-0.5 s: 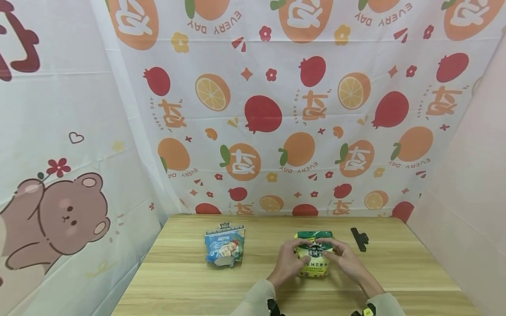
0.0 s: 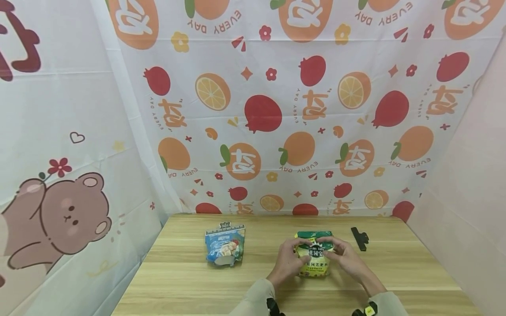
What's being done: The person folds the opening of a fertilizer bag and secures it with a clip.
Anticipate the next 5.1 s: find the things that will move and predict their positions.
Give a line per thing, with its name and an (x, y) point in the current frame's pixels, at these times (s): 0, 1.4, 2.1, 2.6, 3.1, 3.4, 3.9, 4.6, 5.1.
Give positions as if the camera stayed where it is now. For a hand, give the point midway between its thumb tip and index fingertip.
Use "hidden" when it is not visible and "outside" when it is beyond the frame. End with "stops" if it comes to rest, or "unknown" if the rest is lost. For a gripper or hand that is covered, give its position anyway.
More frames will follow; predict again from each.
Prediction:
left hand: (300, 252) (297, 251) (296, 254) (296, 253) (295, 253) (296, 254) (295, 254) (294, 254) (288, 249)

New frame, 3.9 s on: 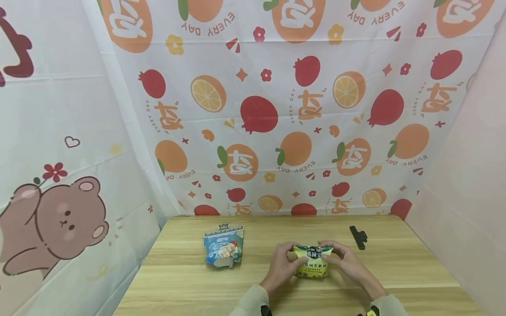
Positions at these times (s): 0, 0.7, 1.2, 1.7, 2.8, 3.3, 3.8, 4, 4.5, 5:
left hand: (293, 254) (293, 254) (287, 249) (284, 248) (284, 255) (284, 255) (284, 254) (284, 256) stops

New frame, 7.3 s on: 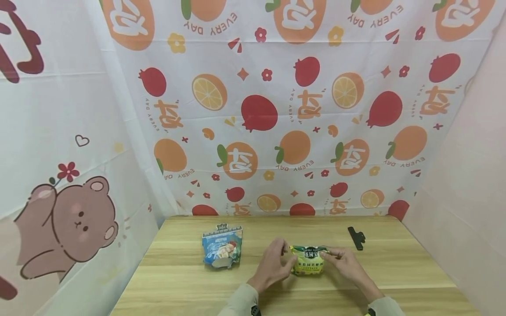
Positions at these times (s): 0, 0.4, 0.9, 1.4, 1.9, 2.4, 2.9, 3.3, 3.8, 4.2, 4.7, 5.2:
yellow and green fertilizer bag: (308, 261) (308, 260) (310, 257) (309, 259) (314, 267) (316, 268) (315, 260) (314, 262) stops
left hand: (280, 256) (290, 249) (296, 248) (297, 251) (300, 259) (301, 258) (297, 254) (297, 257) (294, 259) (291, 260) stops

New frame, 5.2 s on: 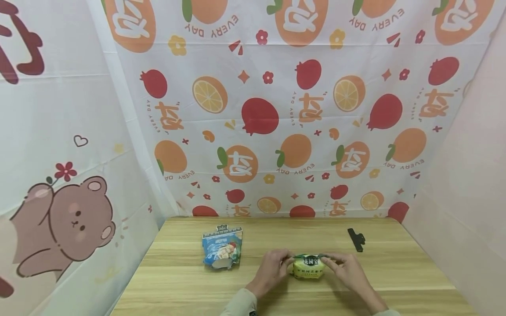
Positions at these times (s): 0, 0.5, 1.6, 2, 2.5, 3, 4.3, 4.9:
right hand: (308, 260) (308, 260) (310, 262) (311, 259) (303, 255) (287, 256) (285, 260) (292, 260)

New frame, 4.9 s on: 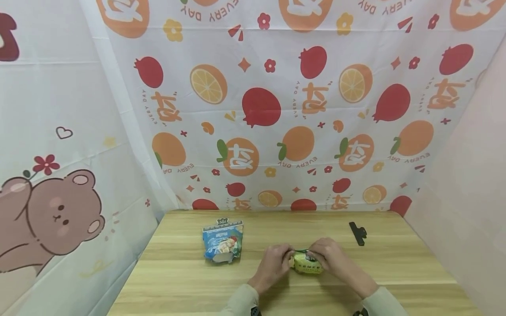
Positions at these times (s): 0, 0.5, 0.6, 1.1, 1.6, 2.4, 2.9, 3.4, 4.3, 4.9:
left hand: (281, 254) (282, 254) (282, 254) (283, 254) (283, 255) (291, 253) (298, 254) (297, 256) stops
right hand: (294, 256) (301, 256) (302, 255) (308, 256) (314, 258) (314, 255) (314, 256) (315, 258) (334, 233) (351, 228)

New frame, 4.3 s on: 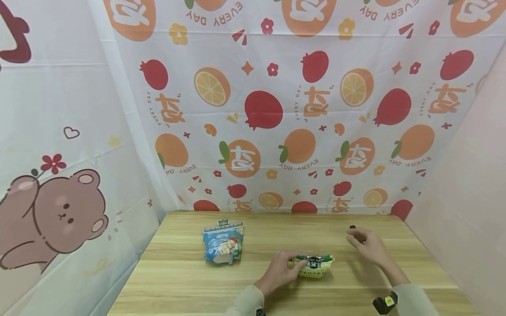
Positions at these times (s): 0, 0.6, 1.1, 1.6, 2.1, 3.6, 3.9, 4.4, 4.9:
black bag clip: (357, 235) (359, 237) (358, 237) (357, 237) (359, 240) (312, 229) (307, 234) (306, 240) (311, 248)
right hand: (335, 236) (352, 231) (355, 234) (351, 234) (351, 240) (303, 229) (299, 236) (298, 243) (302, 250)

